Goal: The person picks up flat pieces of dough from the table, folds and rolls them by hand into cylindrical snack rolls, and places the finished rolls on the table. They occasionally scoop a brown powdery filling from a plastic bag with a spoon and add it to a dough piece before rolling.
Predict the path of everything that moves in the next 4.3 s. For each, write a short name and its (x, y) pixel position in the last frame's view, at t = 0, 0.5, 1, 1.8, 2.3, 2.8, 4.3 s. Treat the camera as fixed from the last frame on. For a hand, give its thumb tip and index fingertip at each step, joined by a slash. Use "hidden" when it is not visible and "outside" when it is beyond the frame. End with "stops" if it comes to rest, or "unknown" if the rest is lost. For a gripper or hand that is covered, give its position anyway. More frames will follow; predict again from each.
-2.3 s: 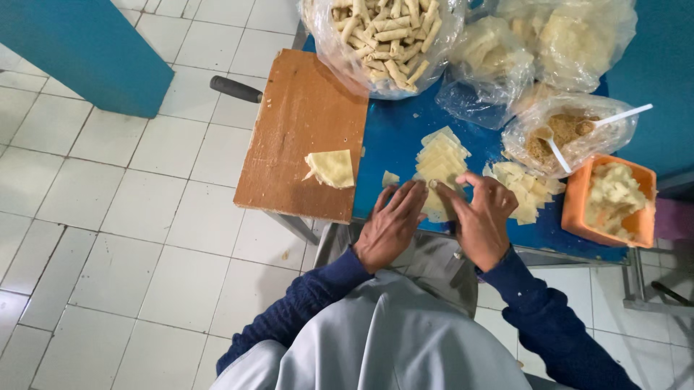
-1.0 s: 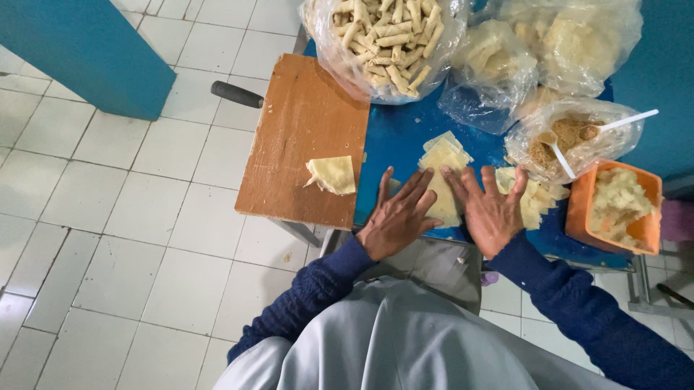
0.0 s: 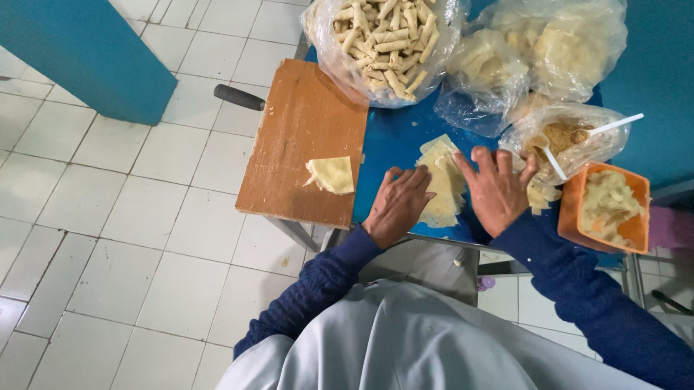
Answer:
thin dough wrapper for a snack roll: (446, 161) (455, 138) (442, 145) (453, 130) (444, 149) hidden hidden
left hand: (433, 198)/(432, 177) (457, 174)/(449, 157) (445, 182)/(438, 163) (453, 175)/(445, 158) (450, 185)/(442, 169) (457, 190)/(447, 175) (429, 204)/(432, 183)
right hand: (475, 175)/(456, 155) (492, 159)/(457, 136) (465, 169)/(438, 143) (483, 147)/(453, 124) (470, 167)/(448, 146) (482, 142)/(462, 131) (466, 192)/(454, 189)

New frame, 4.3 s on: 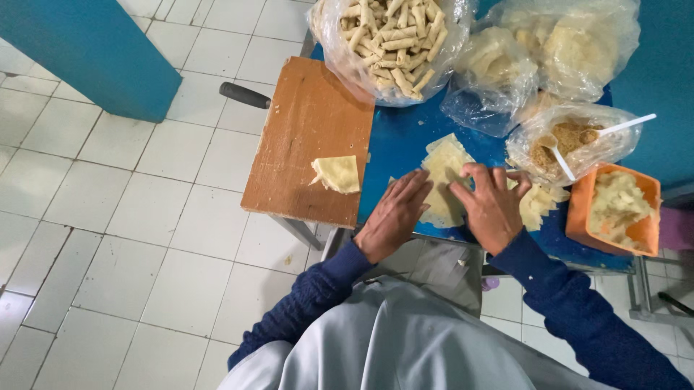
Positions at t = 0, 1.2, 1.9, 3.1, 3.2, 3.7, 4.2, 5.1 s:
white plastic spoon: (560, 157) (560, 157) hidden (589, 146) (602, 155) (506, 236) (529, 214) (599, 200)
thin dough wrapper for a snack roll: (442, 213) (442, 213) (442, 213) (442, 213) (442, 213) (442, 213) (442, 213) (480, 235)
left hand: (427, 209)/(430, 184) (438, 248)/(440, 238) (446, 193)/(441, 189) (463, 200)/(468, 181) (474, 203)/(480, 186) (476, 230)/(480, 214) (467, 226)/(472, 203) (469, 242)/(468, 228)
right hand: (470, 195)/(455, 192) (535, 252)/(530, 230) (604, 136)/(607, 137) (615, 162)/(609, 152) (630, 173)/(626, 165) (535, 254)/(527, 241) (558, 244)/(549, 226) (487, 259)/(499, 241)

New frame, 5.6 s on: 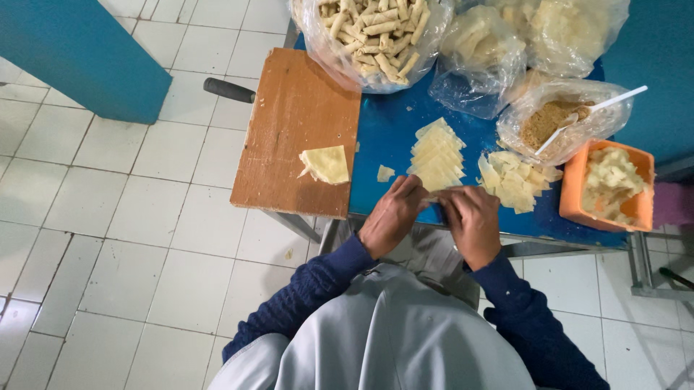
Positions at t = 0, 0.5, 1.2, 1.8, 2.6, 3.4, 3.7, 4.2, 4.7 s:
white plastic spoon: (553, 136) (553, 136) (553, 136) (553, 136) (553, 136) (553, 136) (553, 136) (553, 136) (575, 131)
thin dough wrapper for a snack roll: (436, 195) (427, 191) (430, 183) (432, 168) hidden hidden hidden hidden hidden
small dough strip: hidden hidden hidden hidden hidden (480, 183) (474, 200) hidden hidden
left hand: (427, 208)/(425, 198) (420, 191)/(419, 186) (418, 176)/(420, 175) (413, 205)/(422, 186) (424, 234)/(429, 214) (434, 210)/(435, 197) (430, 205)/(434, 184) (436, 194)/(428, 180) (465, 199)/(466, 183)
right hand: (443, 201)/(439, 196) (430, 191)/(433, 184) (438, 183)/(436, 175) (453, 173)/(433, 146) (536, 58)/(531, 36) (497, 187)/(499, 181) (485, 194)/(481, 189) (633, 111)/(622, 114) (571, 144)/(573, 141)

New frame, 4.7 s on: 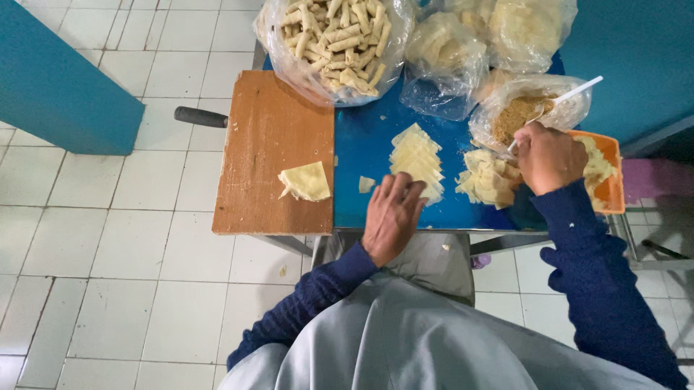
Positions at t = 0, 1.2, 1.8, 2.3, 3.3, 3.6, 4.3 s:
white plastic spoon: (524, 129) (522, 143) (515, 146) stops
torn dough scrap: hidden (487, 179) (486, 187) (473, 192) (446, 210) (439, 208) (482, 203)
left hand: (424, 202)/(423, 188) (483, 172)/(484, 172) (477, 186)/(480, 182) (462, 196)/(458, 190) (435, 209)/(437, 203) (437, 208)/(435, 208) (404, 205)/(409, 203)
right hand: (518, 142)/(520, 140) (530, 161)/(526, 143) (502, 193)/(497, 171) (490, 193)/(488, 156) (463, 199)/(459, 195) (452, 199)/(451, 195) (488, 185)/(484, 180)

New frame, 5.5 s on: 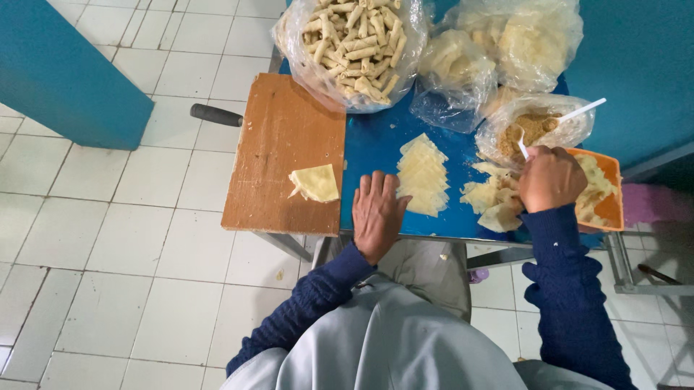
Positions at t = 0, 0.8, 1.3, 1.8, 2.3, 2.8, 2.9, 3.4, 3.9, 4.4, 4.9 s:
white plastic spoon: (523, 145) (537, 150) (448, 204) (442, 203) (455, 199) (549, 142) (547, 155) stops
left hand: (408, 200)/(397, 187) (408, 205)/(403, 198) (405, 208)/(404, 192) (406, 196)/(406, 186) (413, 204)/(413, 184) (421, 217)/(420, 193) (420, 216)/(421, 191) (419, 220)/(421, 192) (420, 220)/(422, 192) (422, 221)/(422, 194) (425, 223)/(424, 196)
right hand: (531, 159)/(530, 156) (555, 166)/(550, 159) (477, 216)/(465, 205) (479, 220)/(466, 206) (484, 210)/(474, 202) (521, 181)/(514, 171) (467, 210)/(467, 203) (453, 213)/(458, 211) (448, 211)/(455, 210) (449, 219)/(446, 201) (448, 219)/(445, 203)

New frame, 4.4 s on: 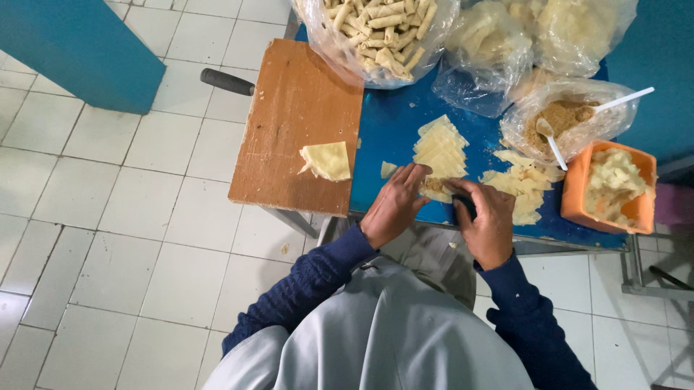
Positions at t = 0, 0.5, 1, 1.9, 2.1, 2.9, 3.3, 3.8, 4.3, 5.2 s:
thin dough wrapper for a snack roll: (437, 188) (439, 189) (443, 184) (445, 182) (445, 182) (449, 183) (447, 177) (456, 181) (461, 181) (473, 170)
left hand: (426, 202)/(430, 174) (430, 204)/(431, 176) (435, 195)/(436, 182) (435, 169)/(437, 171) (436, 170)/(438, 171) (439, 170)/(442, 170) (427, 178)/(431, 168) (446, 174)/(451, 171) (453, 174)/(454, 171) (458, 167)/(460, 162)
right hand: (456, 201)/(453, 182) (454, 201)/(452, 184) (457, 177)/(460, 174) (456, 189)/(455, 180) (450, 190)/(446, 179) (453, 187)/(456, 178) (452, 180)/(456, 175) (460, 179)/(461, 173) (462, 181)/(465, 172) (487, 189)/(476, 161)

